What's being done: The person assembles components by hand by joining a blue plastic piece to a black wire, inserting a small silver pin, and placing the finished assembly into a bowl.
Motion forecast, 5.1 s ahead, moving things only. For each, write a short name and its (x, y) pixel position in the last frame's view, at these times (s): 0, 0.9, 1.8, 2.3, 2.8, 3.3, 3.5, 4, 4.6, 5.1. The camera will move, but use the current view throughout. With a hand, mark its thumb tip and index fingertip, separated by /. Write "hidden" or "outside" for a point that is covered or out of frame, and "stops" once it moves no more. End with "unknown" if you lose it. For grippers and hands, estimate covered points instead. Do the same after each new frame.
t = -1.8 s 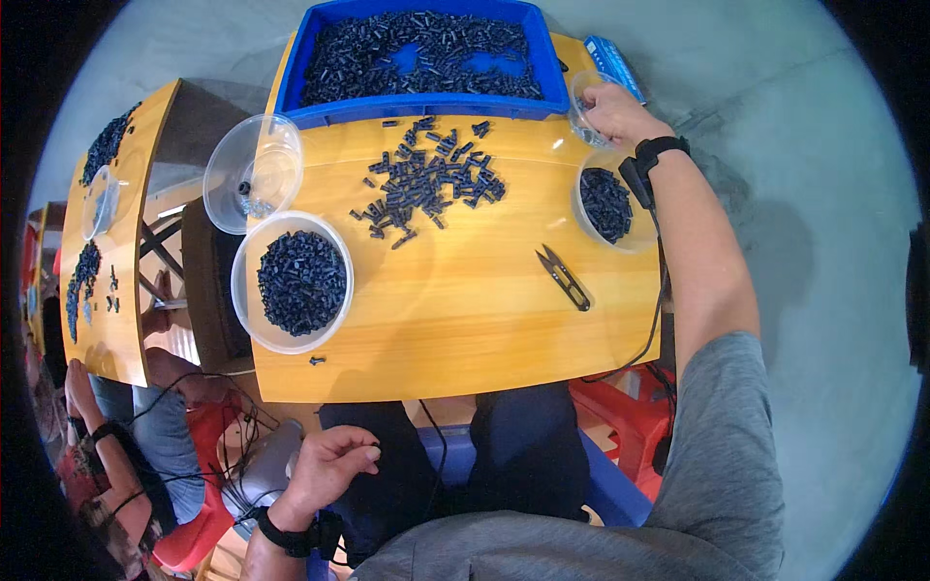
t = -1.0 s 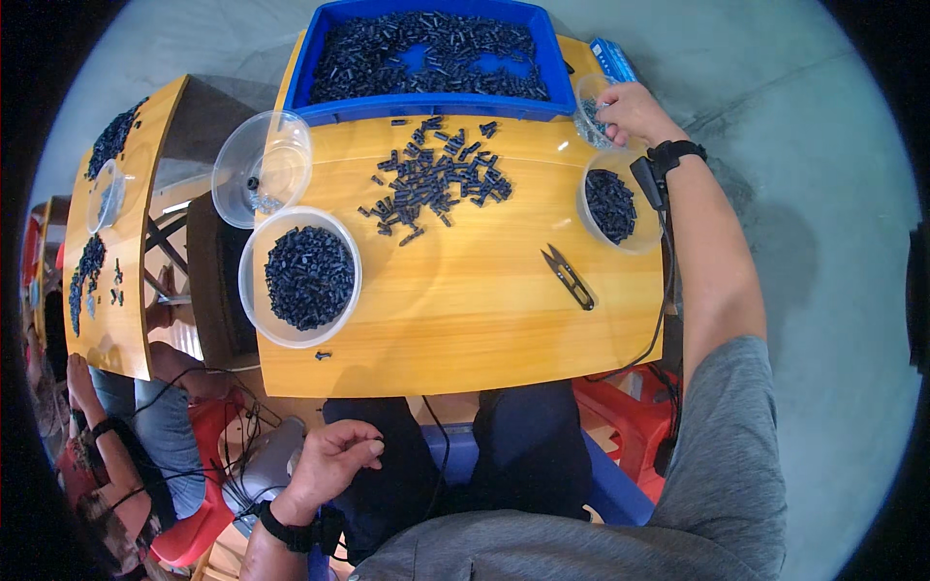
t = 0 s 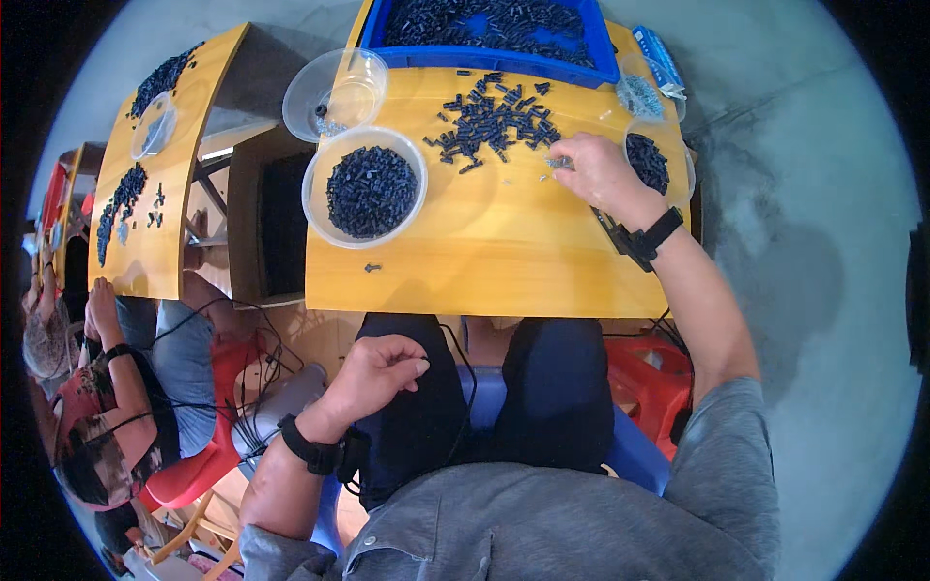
small dark blue plastic housing: (429, 362) (428, 358) (430, 356) (435, 344) (428, 332) (446, 347) (439, 347) (433, 344) (428, 351) (427, 341)
small silver pin: hidden hidden (506, 220) (505, 234) (479, 288) (457, 328) (439, 345) (427, 350) hidden hidden
left hand: (424, 365)/(424, 364) (426, 364)/(426, 363) (427, 363)/(426, 362) (427, 353)/(432, 346) (426, 342)/(431, 330) (439, 356)/(445, 340) (434, 359)/(441, 344) (433, 353)/(439, 347) (427, 358)/(434, 352) (423, 352)/(430, 344)
right hand: (563, 170)/(560, 161) (514, 216)/(511, 212) (520, 235)/(520, 228) (517, 238)/(505, 237) (498, 286)/(480, 284) (469, 325)/(454, 323) (453, 342)/(440, 344) (444, 348)/(433, 344) (446, 355)/(436, 353) (484, 188)/(475, 179)

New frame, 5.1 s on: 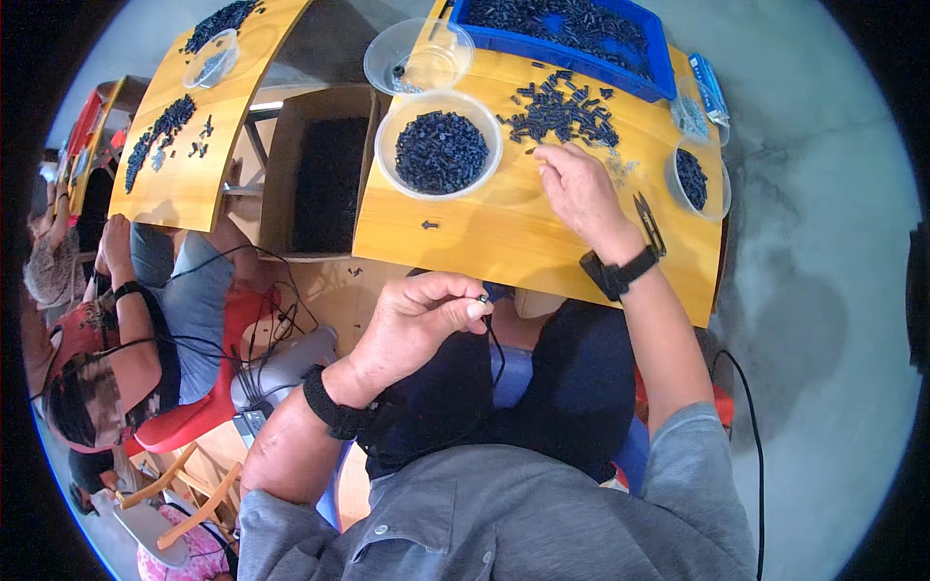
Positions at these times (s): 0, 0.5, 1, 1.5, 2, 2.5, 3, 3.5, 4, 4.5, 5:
small dark blue plastic housing: (482, 299) (480, 308) (482, 292) (486, 297) (486, 298) (482, 305) (489, 306) (489, 301) (493, 313) (491, 319) hidden
small dark blue plastic insert: hidden (527, 157) (522, 258) (494, 293) (490, 296) (485, 303) (491, 305) (496, 297) (497, 313) (495, 318) hidden
left hand: (478, 309)/(484, 303) (475, 317)/(482, 311) (477, 303)/(483, 292) (480, 305)/(487, 301) (482, 307)/(489, 305) (484, 309)/(491, 307) (489, 314)/(498, 312) (482, 316)/(490, 304) (489, 326)/(502, 312) (489, 331)/(500, 320) (485, 337)/(500, 335)
right hand: (548, 170)/(540, 160) (536, 158)/(538, 161) (534, 254)/(524, 248) (510, 294)/(503, 289) (505, 294)/(496, 290) (496, 305)/(489, 301) (505, 305)/(497, 301) (518, 272)/(500, 305) (507, 282)/(490, 337) (498, 288)/(497, 347) (481, 302)/(504, 360)

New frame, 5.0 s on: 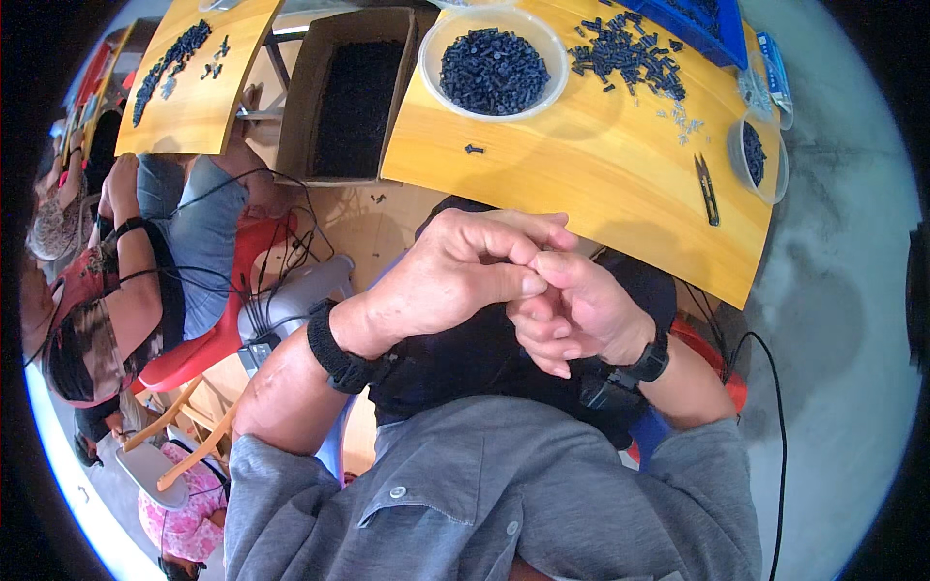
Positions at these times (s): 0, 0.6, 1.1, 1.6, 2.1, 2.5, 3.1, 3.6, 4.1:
left hand: (535, 283)/(553, 284) (531, 288)/(552, 241) (502, 273)/(509, 239) (501, 285)/(511, 252) (504, 282)/(513, 248) stops
right hand: (534, 242)/(552, 311) (576, 239)/(583, 281) (743, 132)/(747, 140) (650, 103)/(646, 98) (634, 85)/(628, 77) (620, 84)/(610, 71) (647, 81)/(637, 70) (620, 57)/(610, 51) (612, 55)/(600, 51)

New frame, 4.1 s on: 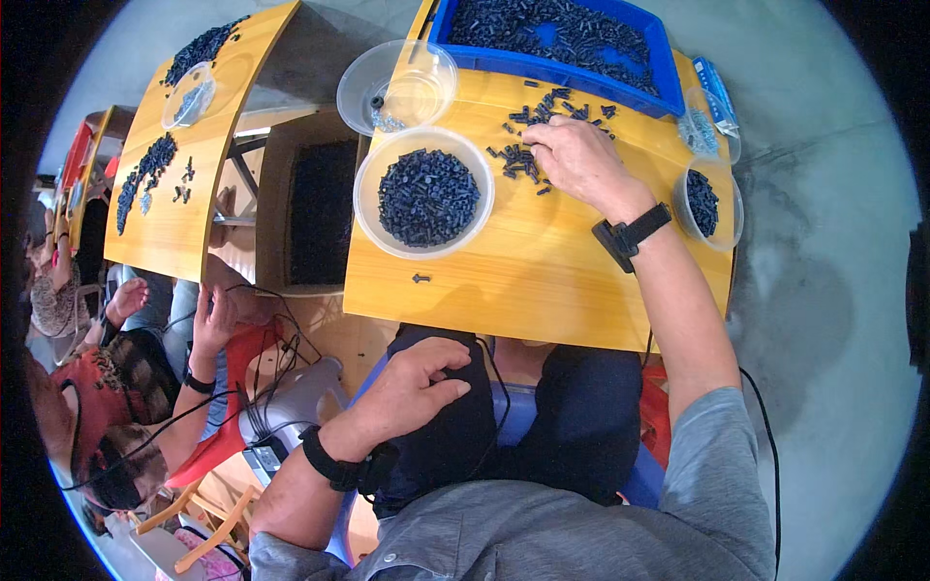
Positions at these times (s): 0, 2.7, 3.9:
small dark blue plastic housing: (525, 145) (468, 380) (470, 354)
left hand: (464, 389)/(467, 361) (467, 389)/(470, 384) (465, 363)/(472, 349)
right hand: (543, 144)/(532, 141) (540, 263)/(537, 260) (552, 266)/(543, 265)

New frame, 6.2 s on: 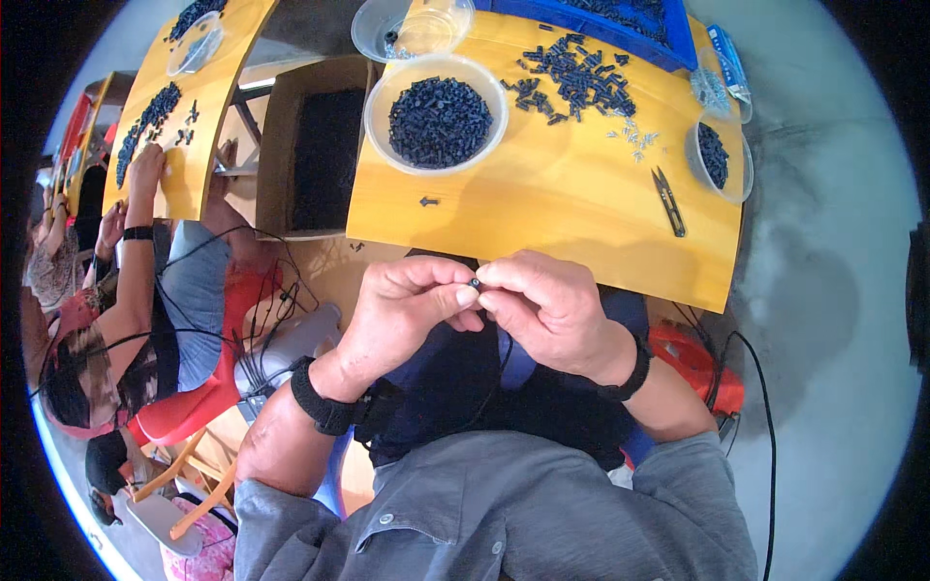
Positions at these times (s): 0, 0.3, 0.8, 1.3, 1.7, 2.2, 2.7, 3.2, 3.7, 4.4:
small dark blue plastic housing: (474, 283) (484, 283) (480, 284) (485, 304) (489, 305) (486, 305) (485, 278) (492, 285) (489, 282) (491, 299)
small dark blue plastic insert: hidden hidden hidden hidden hidden (552, 121) (548, 191) (500, 279) (494, 278) (492, 297)
left hand: (469, 290)/(478, 287) (478, 287)/(490, 284) (476, 291)/(487, 282) (481, 307)/(488, 307) (483, 311)/(485, 311) (481, 313)/(485, 311) (477, 288)/(485, 279) (484, 294)/(493, 291) (483, 292)/(494, 290) (490, 302)/(503, 301)
right hand: (493, 296)/(490, 281) (497, 294)/(492, 284) (495, 296)/(490, 287) (502, 311)/(497, 306) (579, 139)/(576, 132) (561, 125)/(559, 119) (558, 192)/(549, 187) (517, 278)/(507, 274) (509, 278)/(500, 274) (502, 302)/(493, 294)

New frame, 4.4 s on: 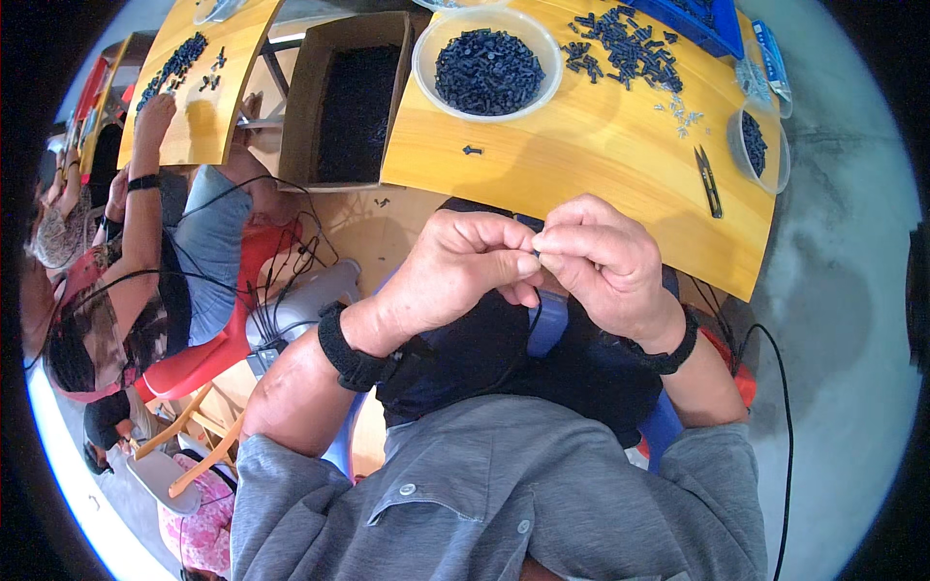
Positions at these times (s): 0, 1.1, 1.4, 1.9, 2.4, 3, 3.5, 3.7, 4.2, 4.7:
small dark blue plastic housing: (536, 253) (540, 258) (534, 246) (524, 228) (522, 232) (537, 240) hidden hidden hidden hidden
small dark blue plastic insert: (538, 251) (545, 258) (540, 245) (533, 225) (525, 229) (540, 240) hidden hidden hidden hidden
left hand: (533, 257)/(546, 258) (536, 269)/(551, 261) (534, 277)/(557, 268) (523, 244)/(526, 227) (526, 244)/(529, 240) (532, 252)/(545, 240) (529, 281)/(544, 274) (523, 287)/(539, 277) (520, 287)/(541, 230) (504, 287)/(515, 251)
right hand: (548, 257)/(541, 247) (548, 213)/(552, 296) (527, 223)/(546, 296) (556, 202)/(542, 222) (536, 230)/(531, 240) (549, 209)/(539, 286) (520, 237)/(543, 312) (506, 245)/(541, 308) (579, 233)/(580, 267) (743, 121)/(748, 127)

